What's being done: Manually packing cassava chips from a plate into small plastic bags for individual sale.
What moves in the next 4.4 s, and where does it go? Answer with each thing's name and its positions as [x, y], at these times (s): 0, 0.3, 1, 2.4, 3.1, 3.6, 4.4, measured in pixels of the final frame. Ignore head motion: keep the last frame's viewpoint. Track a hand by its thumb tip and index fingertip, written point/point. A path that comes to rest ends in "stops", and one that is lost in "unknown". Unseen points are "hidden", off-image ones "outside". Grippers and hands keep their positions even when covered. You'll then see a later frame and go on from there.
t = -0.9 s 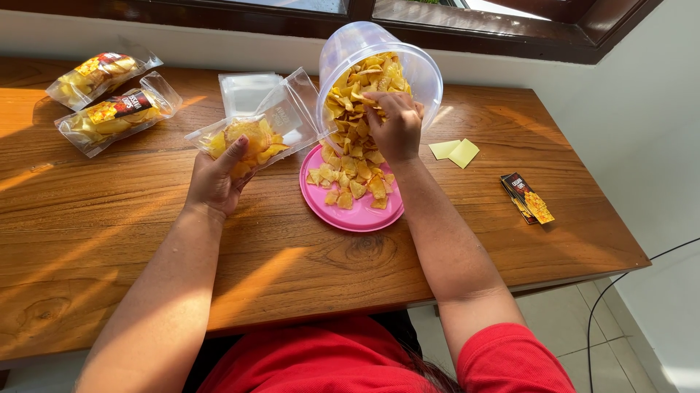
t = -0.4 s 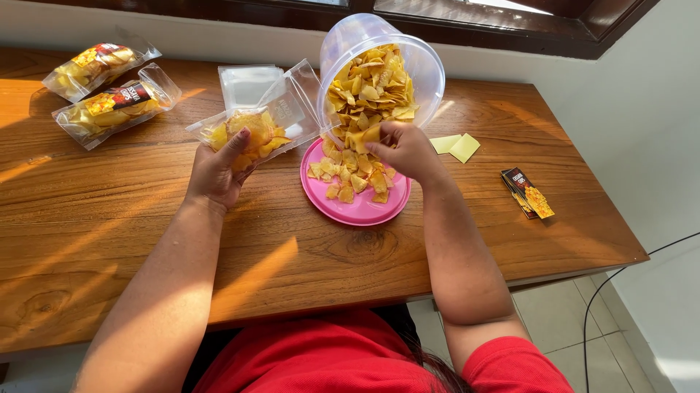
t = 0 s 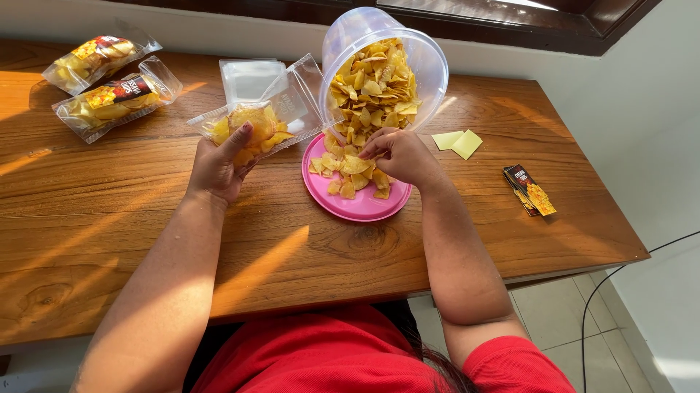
clear plastic bag partly filled with chips: [260, 118] [262, 118] [288, 135] [307, 153] [309, 158] stops
small bunch of cassava chips: hidden [356, 166] [371, 132] [331, 163] [329, 166] [322, 170] hidden
left hand: [254, 121]/[247, 113] [256, 122]/[250, 113] [284, 138]/[274, 130] [306, 167]/[286, 147] [310, 168]/[286, 149] [309, 167]/[285, 150] [317, 175]/[291, 148]
right hand: [381, 161]/[365, 159] [362, 174]/[363, 148] [377, 138]/[377, 114] [347, 171]/[346, 172] [340, 175]/[340, 168] [337, 182]/[337, 174] [323, 186]/[332, 166]

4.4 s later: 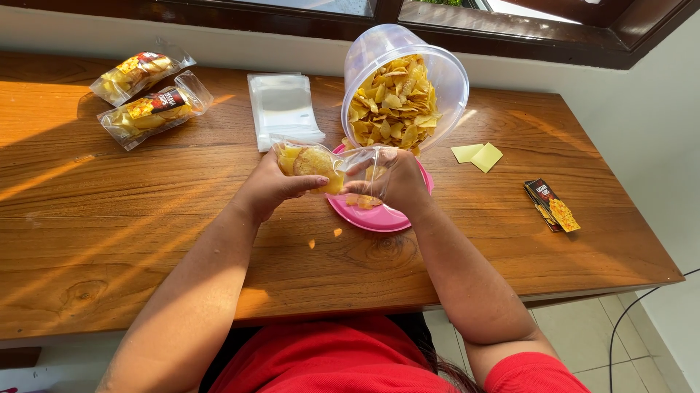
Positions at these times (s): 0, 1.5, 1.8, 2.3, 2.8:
clear plastic bag partly filled with chips: [330, 169] [326, 154] stops
left hand: [335, 182]/[312, 155] [307, 142]/[301, 136] [305, 144]/[298, 137] [309, 144]/[300, 141] [311, 145]/[300, 142]
right hand: [341, 193]/[350, 174] [364, 172]/[334, 157] [344, 184]/[324, 169] [351, 163]/[331, 188] [357, 161]/[325, 172]

